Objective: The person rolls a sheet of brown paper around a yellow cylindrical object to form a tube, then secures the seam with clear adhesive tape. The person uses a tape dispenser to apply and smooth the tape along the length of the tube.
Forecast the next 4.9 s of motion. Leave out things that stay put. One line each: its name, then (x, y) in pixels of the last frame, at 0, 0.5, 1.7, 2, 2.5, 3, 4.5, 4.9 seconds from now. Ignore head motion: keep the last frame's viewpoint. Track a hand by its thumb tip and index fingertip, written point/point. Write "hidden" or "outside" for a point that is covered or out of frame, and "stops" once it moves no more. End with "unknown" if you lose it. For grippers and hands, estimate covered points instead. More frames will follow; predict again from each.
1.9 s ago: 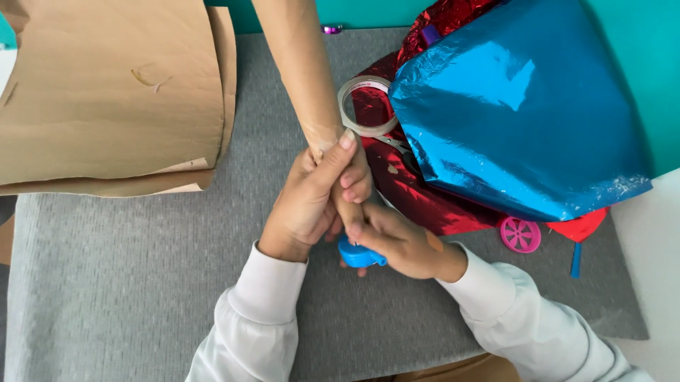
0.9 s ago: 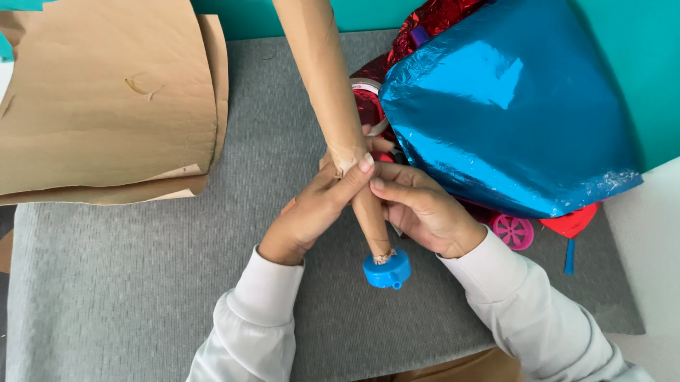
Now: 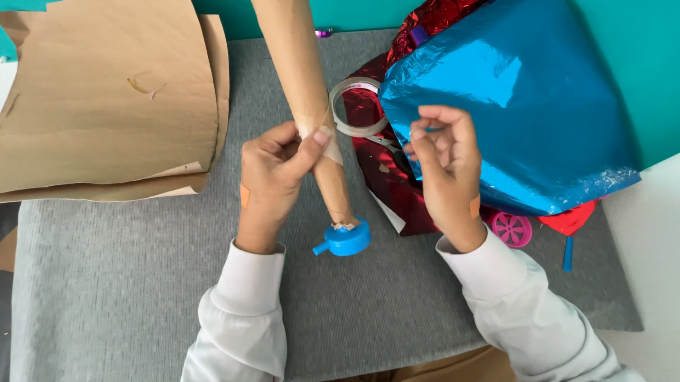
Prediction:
brown paper tube with blue cap: (310, 106) (289, 106) (333, 119) (335, 118) (339, 118) (349, 122) (337, 119) (348, 124)
roll of clear tape: (360, 106) (350, 110) (367, 146) (365, 150) (356, 133) (379, 155) (367, 151) (370, 163)
left hand: (321, 136)/(319, 138) (302, 130)/(305, 133) (334, 138)/(353, 148) (336, 137)/(357, 147) (339, 139)/(356, 149) (355, 149)/(363, 152) (346, 138)/(362, 142) (351, 150)/(366, 149)
right hand: (417, 133)/(423, 112) (350, 149)/(349, 125) (355, 201)/(354, 181) (355, 198)/(351, 183) (364, 187)/(365, 172) (403, 157)/(376, 160) (391, 189)/(374, 171) (397, 181)/(371, 162)

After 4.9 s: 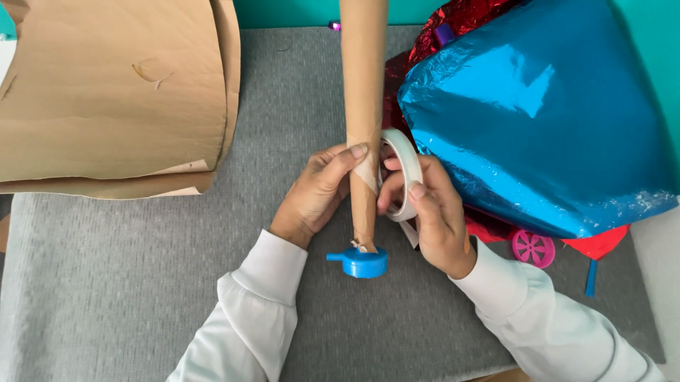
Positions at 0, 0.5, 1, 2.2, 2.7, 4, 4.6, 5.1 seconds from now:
brown paper tube with blue cap: (363, 121) (351, 113) (355, 115) (365, 120) (365, 120) (360, 118) stops
roll of clear tape: (401, 174) (386, 165) (390, 166) (403, 150) stops
left hand: (366, 149)/(380, 149) (356, 139)/(369, 144) (357, 141)/(370, 148) (370, 144)/(380, 147) (369, 145)/(381, 146) (365, 143)/(377, 147) (368, 140)/(381, 146) (367, 137)/(380, 145)
right hand: (415, 187)/(388, 165) (388, 206)/(374, 153) (391, 207)/(379, 155) (401, 197)/(394, 137) (417, 189)/(394, 167) (413, 192)/(388, 161) (414, 193)/(390, 166) (406, 203)/(391, 166)

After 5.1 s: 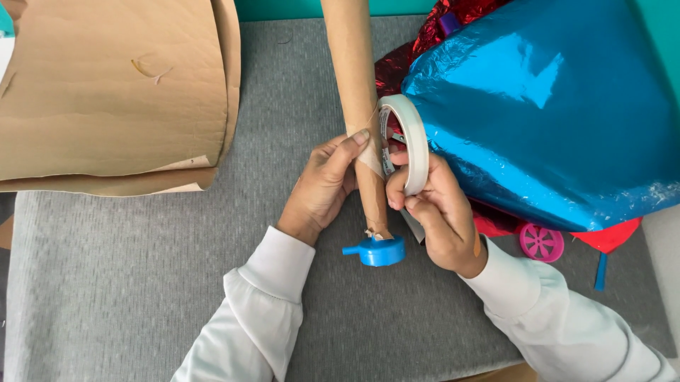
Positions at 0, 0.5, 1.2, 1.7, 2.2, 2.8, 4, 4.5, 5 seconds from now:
right hand: (410, 198)/(395, 161) (420, 193)/(393, 160) (425, 189)/(395, 162) (416, 196)/(399, 164) (427, 189)/(398, 163) stops

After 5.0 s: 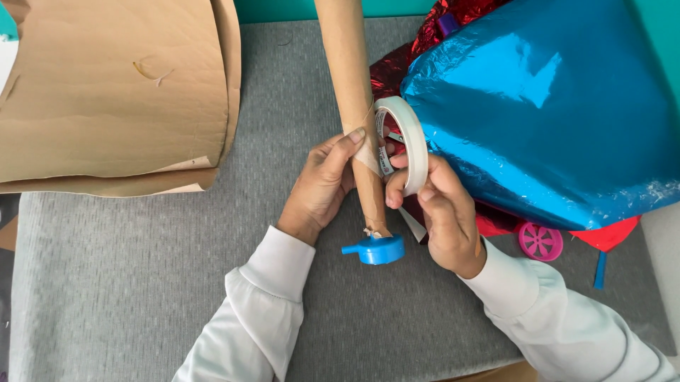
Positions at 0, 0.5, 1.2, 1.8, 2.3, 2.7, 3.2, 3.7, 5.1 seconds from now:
brown paper tube with blue cap: (355, 110) (353, 109) (356, 111) (356, 111) (356, 111) (356, 111) (356, 111) (357, 110) (335, 107)
left hand: (362, 132)/(375, 138) (361, 133)/(375, 140) (365, 132)/(378, 140) (366, 132)/(379, 140) (366, 132)/(379, 140) (365, 133)/(379, 139) (366, 131)/(379, 138) (366, 132)/(379, 138) (335, 129)/(366, 142)
right hand: (425, 192)/(395, 161) (418, 195)/(393, 160) (418, 194)/(395, 162) (416, 194)/(396, 163) (415, 196)/(394, 164) (418, 196)/(395, 164) (420, 194)/(396, 164) (423, 194)/(396, 164) (411, 165)/(417, 149)

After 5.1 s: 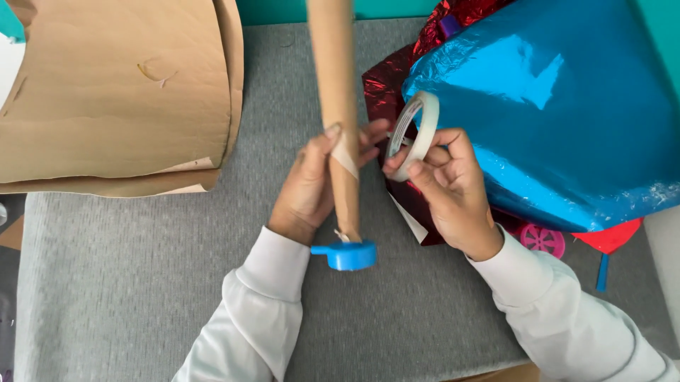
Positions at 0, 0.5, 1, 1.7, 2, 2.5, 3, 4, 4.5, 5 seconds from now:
brown paper tube with blue cap: (338, 108) (355, 120) (355, 121) (359, 121) (373, 127) (390, 139) (363, 121) (350, 120) (356, 125) (345, 118)
roll of clear tape: (412, 136) (386, 152) (385, 152) (388, 158) (392, 164) (403, 171) (398, 171) (390, 164) (395, 166) (387, 163)
left hand: (338, 130)/(368, 143) (350, 141)/(384, 158) (350, 141)/(386, 156) (355, 142)/(388, 156) (367, 153)/(392, 167) (383, 167)/(406, 165) (362, 141)/(388, 152) (349, 133)/(384, 139) (355, 142)/(390, 147) (341, 137)/(376, 147)
right hand: (413, 166)/(419, 150) (389, 177)/(392, 149) (385, 182)/(394, 163) (394, 168)/(397, 167) (408, 170)/(400, 167) (413, 159)/(413, 166) (418, 161)/(404, 161) (414, 160)/(412, 161) (418, 155)/(417, 160) (419, 167)/(401, 153)

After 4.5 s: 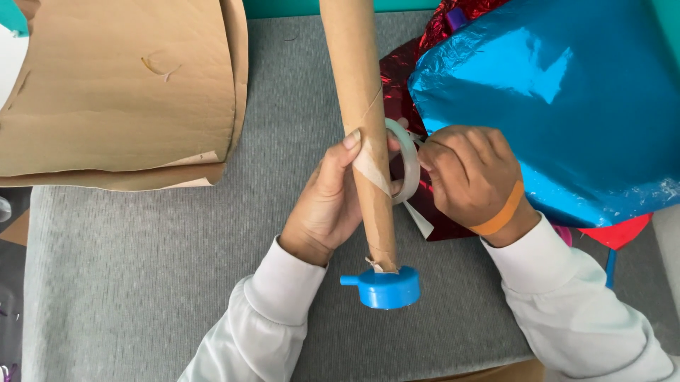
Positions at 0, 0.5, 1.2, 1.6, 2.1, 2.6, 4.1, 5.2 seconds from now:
brown paper tube with blue cap: (362, 119) (352, 112) (357, 113) (373, 121) (388, 134) (393, 135) (335, 107) (360, 116)
roll of clear tape: (402, 161) (393, 158) (394, 161) (401, 169) (410, 185) (422, 191) (377, 152) (393, 165)
left hand: (361, 137)/(396, 141) (348, 131)/(383, 141) (353, 134)/(387, 147) (369, 143)/(401, 156) (385, 159)/(416, 168) (391, 164)/(419, 152) (333, 123)/(369, 133) (364, 132)/(396, 140)
right hand: (425, 150)/(423, 155) (426, 162)/(407, 148) (409, 175)/(404, 169) (422, 160)/(413, 164) (424, 159)/(427, 166) (447, 148)/(438, 158) (400, 182)/(396, 176) (404, 176)/(410, 181)

